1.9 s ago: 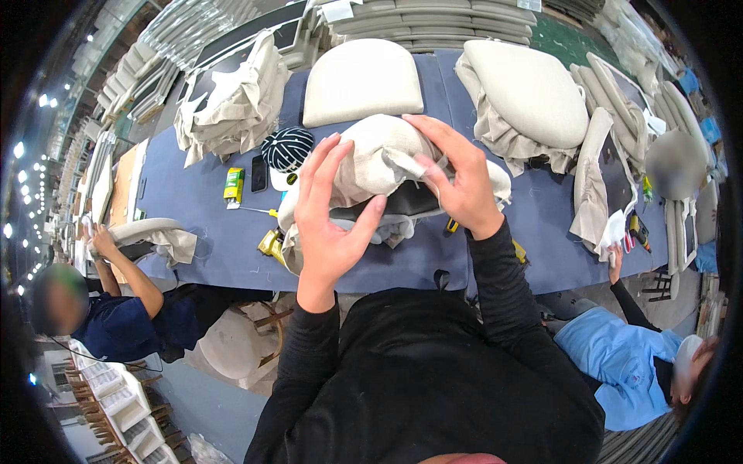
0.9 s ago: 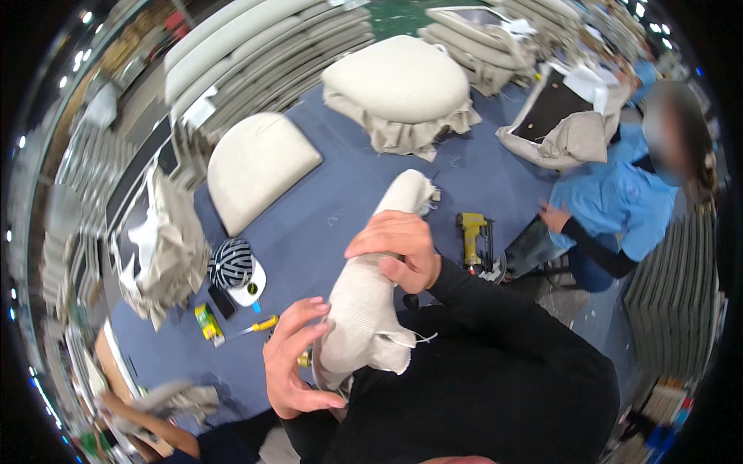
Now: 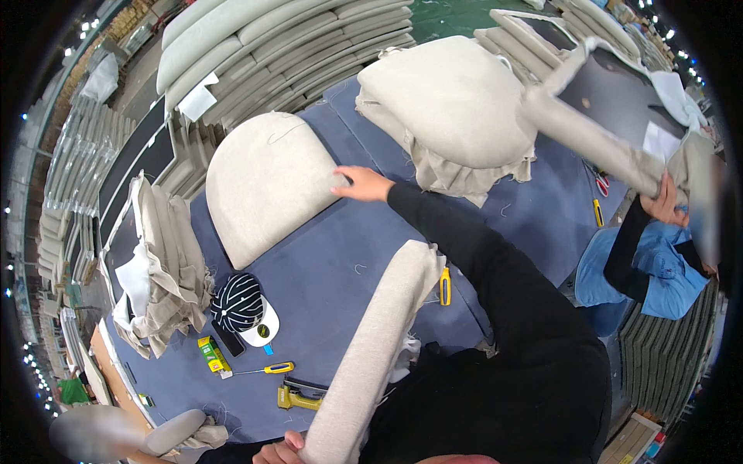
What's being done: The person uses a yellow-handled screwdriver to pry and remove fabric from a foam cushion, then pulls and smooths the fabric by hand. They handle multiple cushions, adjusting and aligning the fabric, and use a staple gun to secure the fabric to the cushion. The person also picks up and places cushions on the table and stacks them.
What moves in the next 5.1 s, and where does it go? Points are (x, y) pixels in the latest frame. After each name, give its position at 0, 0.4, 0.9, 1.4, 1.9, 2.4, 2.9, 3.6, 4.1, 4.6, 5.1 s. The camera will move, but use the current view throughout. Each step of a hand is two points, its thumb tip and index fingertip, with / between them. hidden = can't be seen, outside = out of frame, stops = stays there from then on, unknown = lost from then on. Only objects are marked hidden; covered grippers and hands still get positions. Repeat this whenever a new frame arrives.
beige seat cushion with loose fabric cover: (374, 348) (347, 347) (368, 373) (421, 420) (474, 393) (455, 319) (463, 282) (497, 365) (444, 325) (374, 390) outside
finished beige seat cushion: (269, 183) (270, 183) (248, 185) (348, 105) (594, 49) (638, 66) (568, 44) stops
left hand: outside outside outside outside outside outside/(407, 427) (442, 434)/(427, 396) (461, 457)/(470, 415) (505, 418)/(507, 414) (429, 420)/(415, 414) outside
right hand: (331, 192)/(335, 172) (304, 166)/(321, 159) (256, 159)/(261, 153) (477, 85)/(440, 75) (652, 129)/(645, 117) (642, 58)/(654, 82) (533, 12)/(535, 14) (510, 239)/(499, 228) (526, 239)/(477, 233) (460, 342)/(441, 292) (406, 443)/(365, 418)

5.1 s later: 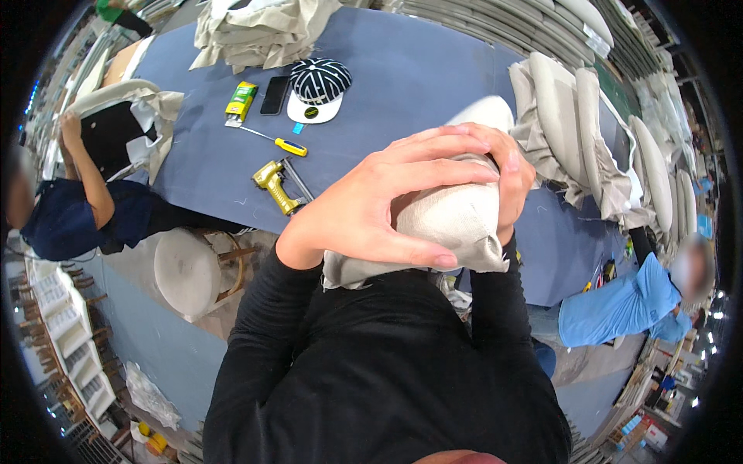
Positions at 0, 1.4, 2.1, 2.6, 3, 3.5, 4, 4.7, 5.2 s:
beige seat cushion with loose fabric cover: (447, 209) (416, 218) (479, 156) (494, 163) (507, 186) (502, 208) (496, 207) (518, 205) (511, 196)
left hand: (446, 266)/(490, 177) (295, 229)/(313, 227) (319, 61)/(335, 47) (601, 102)/(589, 78) (556, 191)/(569, 136) (520, 232)/(541, 187) (542, 233)/(566, 170) (579, 232)/(600, 220) (563, 214)/(580, 197)
right hand: (507, 155)/(466, 133) (493, 166)/(476, 149) (575, 187)/(546, 166) (573, 185)/(541, 164) (567, 193)/(539, 169) (556, 214)/(531, 187) (562, 221)/(536, 191) (569, 214)/(542, 186) (569, 202)/(544, 181)

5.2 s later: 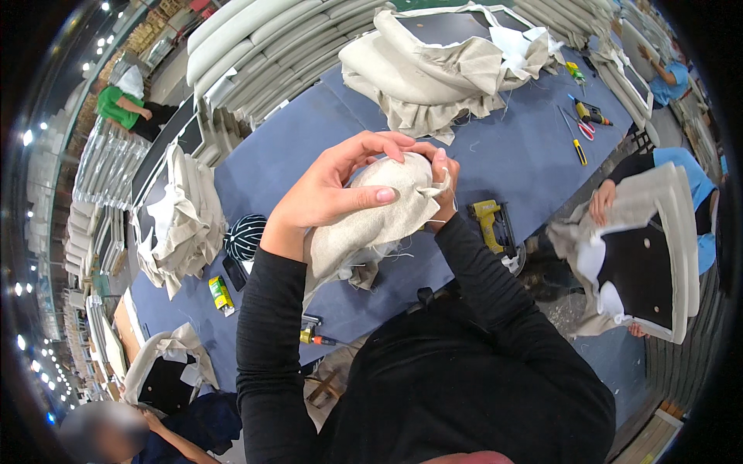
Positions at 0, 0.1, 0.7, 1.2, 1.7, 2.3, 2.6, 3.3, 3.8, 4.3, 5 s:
beige seat cushion with loose fabric cover: (369, 220) (365, 219) (389, 218) (316, 224) (291, 251) (396, 262) (372, 254) (371, 251) (373, 252) (371, 250) (368, 222)
left hand: (393, 200)/(403, 158) (383, 197)/(389, 154) (261, 288)/(276, 277) (349, 172)/(310, 137) (337, 196)/(293, 154) (307, 287)/(318, 273) (306, 301)/(302, 293) (338, 334)/(346, 318) (353, 330)/(351, 325) (320, 311)/(314, 300) (313, 309)/(277, 269)
right hand: (435, 149)/(406, 157) (426, 147)/(404, 156) (481, 139)/(465, 126) (375, 126)/(355, 135) (335, 154)/(330, 145) (487, 173)/(465, 149) (442, 180)/(432, 169) (433, 237)/(434, 193) (432, 241)/(432, 196) (447, 203)/(444, 187) (458, 147)/(448, 144)

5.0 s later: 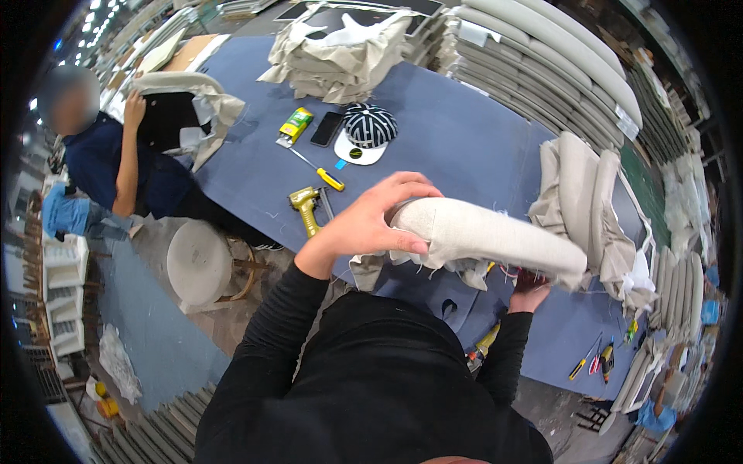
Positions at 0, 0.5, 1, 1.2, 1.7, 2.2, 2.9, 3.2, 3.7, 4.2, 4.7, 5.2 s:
beige seat cushion with loose fabric cover: (476, 238) (508, 246) (512, 258) (511, 256) (521, 259) (505, 254) (483, 278) (465, 266) (472, 269) (472, 266) (469, 253) (465, 256)
left hand: (425, 247)/(433, 190) (500, 282)/(516, 225) (502, 313)/(531, 286) (496, 306)/(528, 278) (494, 322)/(530, 220) (457, 316)/(472, 234) (404, 236)/(403, 241) (397, 248)/(378, 226) (434, 225)/(434, 204) (433, 227)/(434, 207) stops
right hand: (550, 272)/(546, 262) (559, 229)/(545, 201) (554, 240)/(534, 213) (556, 239)/(535, 212) (565, 249)/(547, 220) (557, 244)/(545, 218) (552, 266)/(560, 253) (524, 270)/(518, 270) (513, 337)/(489, 334) (507, 325)/(485, 332) (535, 239)/(530, 242) (512, 268)/(517, 275)

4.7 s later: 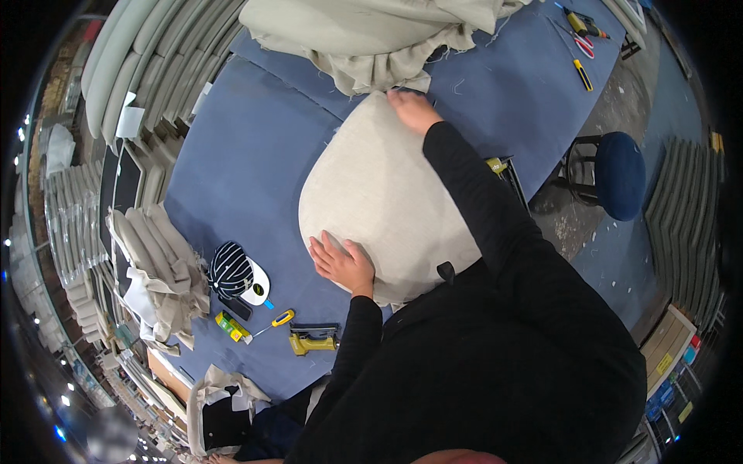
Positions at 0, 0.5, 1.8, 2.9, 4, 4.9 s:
beige seat cushion with loose fabric cover: (385, 200) (387, 204) (384, 208) (344, 423) (391, 399) (330, 395)
left hand: (347, 242)/(323, 233) (348, 238)/(320, 233) (329, 257)/(324, 253) (369, 450)/(345, 439) (441, 435)/(416, 426) (371, 427)/(226, 409)
right hand: (389, 95)/(393, 93) (420, 146)/(433, 128) (424, 201)/(418, 123) (314, 395)/(300, 374) (378, 372)/(349, 344) (282, 344)/(262, 321)

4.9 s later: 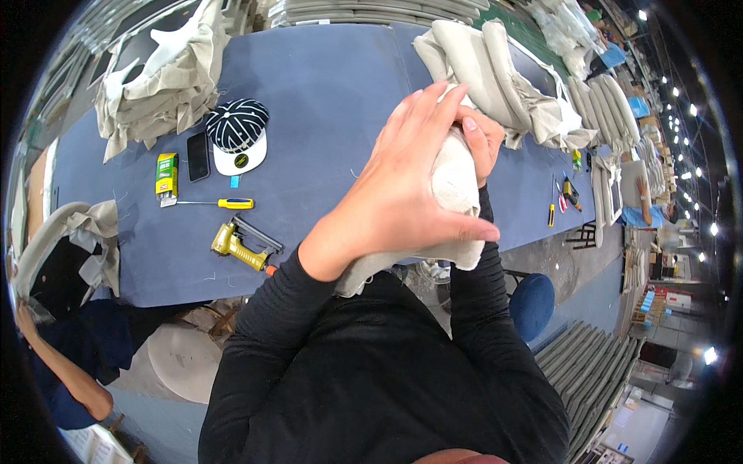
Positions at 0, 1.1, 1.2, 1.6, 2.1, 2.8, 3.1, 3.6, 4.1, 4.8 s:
beige seat cushion with loose fabric cover: (441, 191) (383, 242) (372, 261) (395, 203) (394, 207) (351, 171) (358, 185) (349, 172) (350, 175) (373, 172)
left hand: (475, 232)/(462, 86) (296, 282)/(279, 247) (283, 286)/(268, 260) (301, 237)/(300, 216) (317, 211)/(300, 212) (329, 177)/(299, 156) (348, 111)/(334, 102) (318, 151)/(301, 132) (274, 184)/(268, 189) (308, 181)/(318, 184)
right hand: (466, 123)/(435, 110) (474, 188)/(456, 177) (468, 186)/(449, 179) (531, 104)/(501, 113) (474, 168)/(450, 165) (410, 169)/(421, 152) (363, 102)/(360, 100) (397, 140)/(404, 124) (432, 170)/(415, 174) (441, 166)/(429, 151)

